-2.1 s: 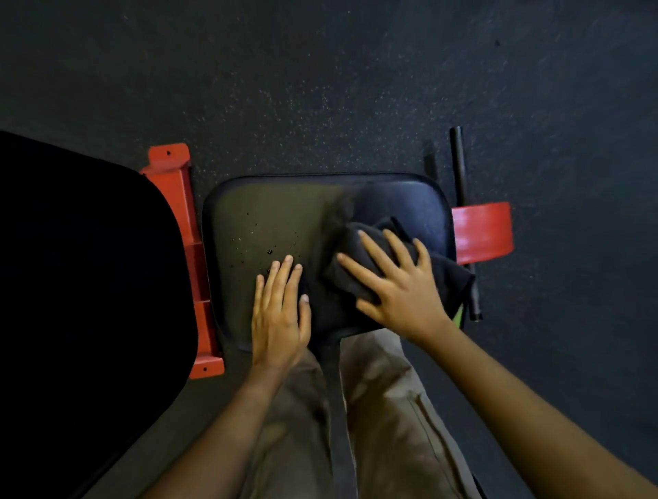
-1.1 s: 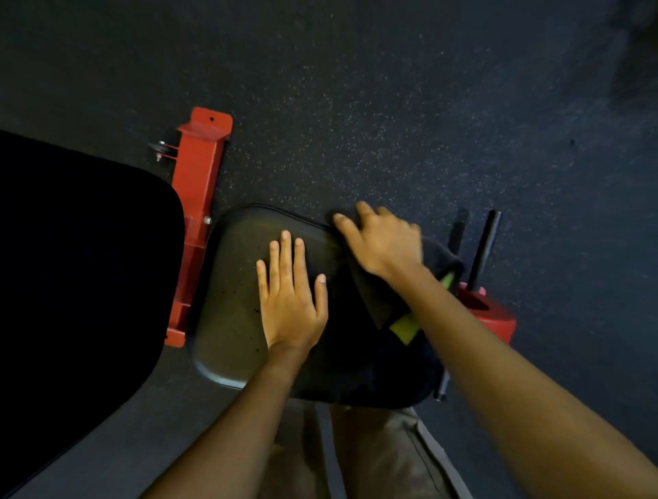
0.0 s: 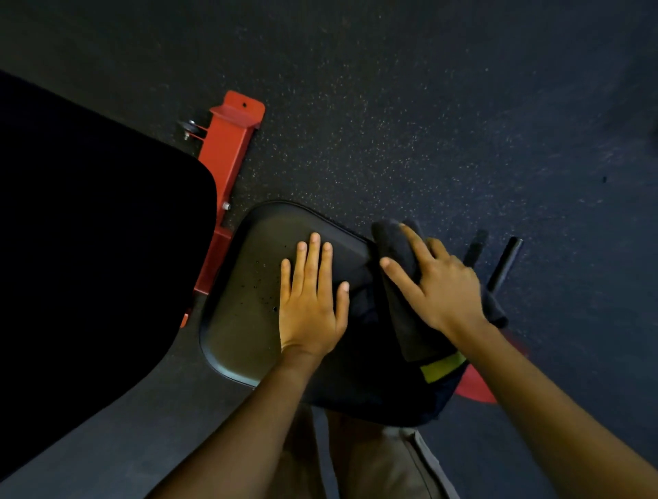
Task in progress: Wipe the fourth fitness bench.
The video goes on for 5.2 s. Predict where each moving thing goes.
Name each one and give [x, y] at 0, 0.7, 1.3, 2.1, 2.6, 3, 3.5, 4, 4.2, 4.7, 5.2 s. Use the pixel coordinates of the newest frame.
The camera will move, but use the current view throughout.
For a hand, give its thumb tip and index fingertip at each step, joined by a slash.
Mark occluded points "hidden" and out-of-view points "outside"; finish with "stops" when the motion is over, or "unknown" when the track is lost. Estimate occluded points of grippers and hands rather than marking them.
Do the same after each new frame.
dark gray and green towel: [430, 296] [305, 232] [292, 255] [288, 371] [290, 367] [368, 389] [371, 395] [383, 344] [343, 300] [335, 296] [349, 276]
left hand: [341, 279]/[321, 241] [263, 298]/[241, 273] [244, 343]/[217, 319] [196, 405]/[226, 368] [180, 414]/[214, 379] [192, 394]/[226, 362] [234, 372]/[232, 358] [230, 360]/[237, 352] [230, 359]/[238, 348] [229, 358]/[240, 347] [238, 348]/[200, 359]
right hand: [386, 261]/[401, 223] [240, 228]/[244, 185] [233, 261]/[236, 227] [255, 404]/[231, 379] [256, 397]/[238, 377] [347, 410]/[318, 398] [346, 414]/[314, 393] [349, 348]/[321, 323] [290, 300]/[275, 258] [281, 299]/[269, 253] [294, 273]/[292, 224]

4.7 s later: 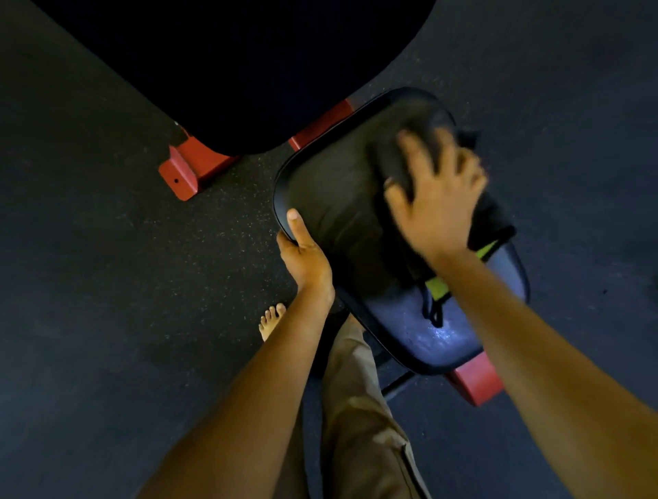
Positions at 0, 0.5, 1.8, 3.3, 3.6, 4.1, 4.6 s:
dark gray and green towel: [440, 206] [463, 196] [445, 147] [398, 168] [355, 203] [460, 275] [492, 332]
left hand: [291, 213]/[289, 219] [314, 204]/[266, 194] [354, 190]/[313, 165] [335, 202]/[309, 172] [302, 247]/[280, 214] [339, 285]/[318, 246] [396, 291]/[389, 250]
right hand: [388, 181]/[404, 132] [417, 162]/[438, 121] [401, 90]/[449, 45] [341, 132]/[362, 98] [294, 175]/[311, 139] [416, 242]/[435, 200] [475, 287]/[507, 259]

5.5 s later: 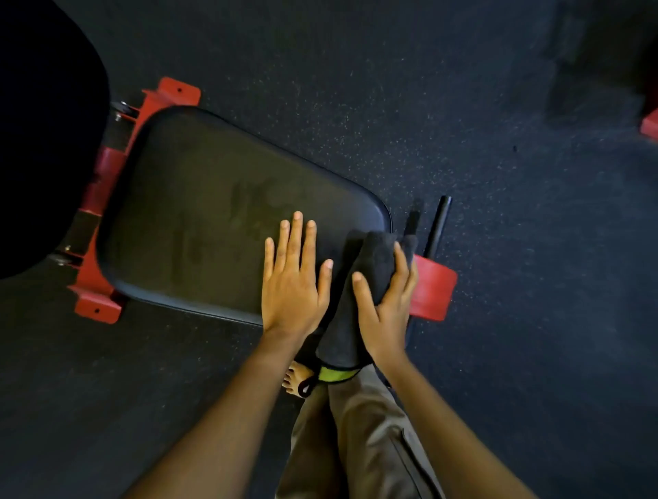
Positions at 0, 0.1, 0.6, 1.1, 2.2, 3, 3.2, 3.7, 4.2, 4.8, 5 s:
dark gray and green towel: [362, 300] [369, 287] [364, 291] [343, 309] [332, 307] [334, 210] [330, 271] [373, 223] [317, 167] [268, 146] [237, 138]
left hand: [326, 258]/[305, 222] [325, 258]/[306, 222] [319, 267]/[303, 230] [207, 310]/[189, 285] [208, 317]/[189, 288] [225, 298]/[209, 273] [228, 283]/[212, 261] [263, 200]/[241, 181] [259, 187]/[232, 170] [194, 187]/[160, 179] [189, 193]/[154, 182]
right hand: [355, 271]/[391, 236] [361, 244]/[392, 211] [359, 254]/[401, 229] [314, 349]/[282, 333] [316, 348]/[273, 342] [279, 198]/[276, 160] [303, 320]/[269, 296] [342, 206]/[345, 159] [266, 143]/[262, 110] [201, 117]/[205, 84] [161, 112]/[167, 78]

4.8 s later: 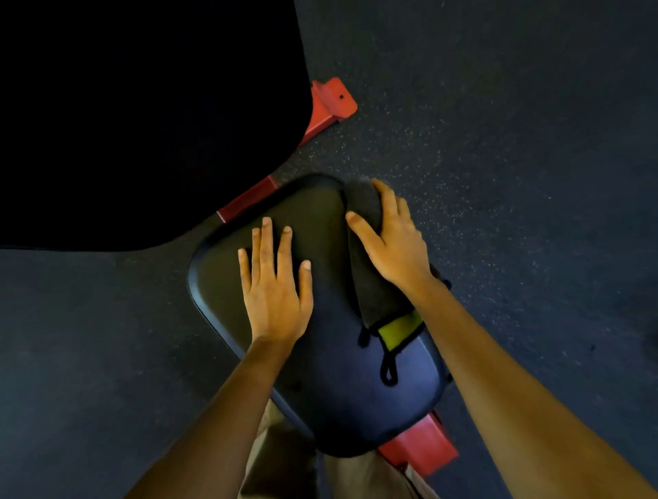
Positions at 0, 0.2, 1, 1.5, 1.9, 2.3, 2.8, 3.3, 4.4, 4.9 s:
dark gray and green towel: [386, 265] [366, 239] [314, 248] [250, 294] [259, 317] [284, 357] [397, 402] [422, 393] [309, 378] [331, 357]
left hand: [303, 258]/[282, 228] [296, 259]/[276, 227] [245, 304]/[229, 275] [192, 330]/[193, 309] [173, 351]/[220, 319] [171, 360]/[226, 336] [260, 392]/[266, 365] [282, 364]/[266, 319] [243, 374]/[219, 336] [251, 339]/[219, 308]
right hand: [351, 209]/[373, 175] [323, 183]/[347, 150] [254, 224]/[275, 191] [183, 285]/[200, 247] [210, 353]/[213, 323] [245, 378]/[227, 348] [358, 361]/[380, 324] [384, 345]/[411, 304] [255, 387]/[244, 345] [279, 334]/[292, 290]

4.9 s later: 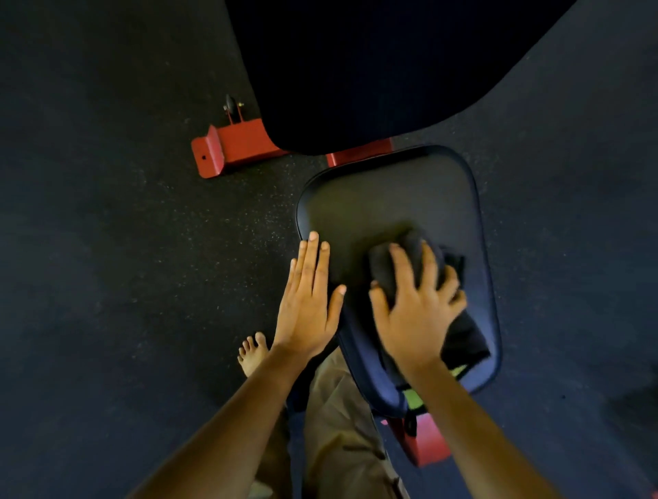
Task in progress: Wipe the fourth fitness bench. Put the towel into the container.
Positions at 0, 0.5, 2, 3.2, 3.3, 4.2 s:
dark gray and green towel: [424, 314] [446, 278] [487, 290] [427, 400] [406, 406] hidden
left hand: [342, 279]/[318, 240] [368, 239]/[351, 196] [426, 248]/[421, 211] [407, 355]/[432, 322] [407, 358]/[430, 328] unknown
right hand: [374, 280]/[395, 244] [398, 244]/[418, 210] [469, 234]/[499, 210] [465, 378]/[503, 390] [442, 386]/[483, 396] unknown

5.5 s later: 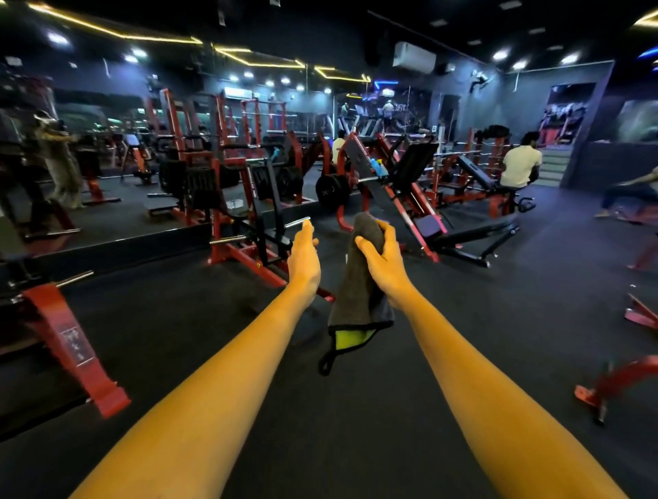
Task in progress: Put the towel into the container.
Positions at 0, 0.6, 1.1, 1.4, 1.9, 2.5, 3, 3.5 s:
dark gray and green towel: [360, 283] [406, 222] [439, 205] [443, 197] [441, 187] [412, 185] [384, 189] [370, 197]
left hand: [309, 223]/[316, 229] [383, 185]/[385, 189] [418, 181]/[419, 185] [424, 178]/[424, 181] [425, 173]/[425, 176] [398, 175]/[397, 178] [370, 182]/[369, 185] [356, 195]/[356, 199]
right hand: [353, 236]/[367, 221] [403, 196]/[412, 191] [438, 188]/[444, 184] [440, 182]/[444, 178] [438, 175]/[440, 174] [410, 176]/[411, 174] [382, 182]/[382, 180] [366, 195]/[364, 192]

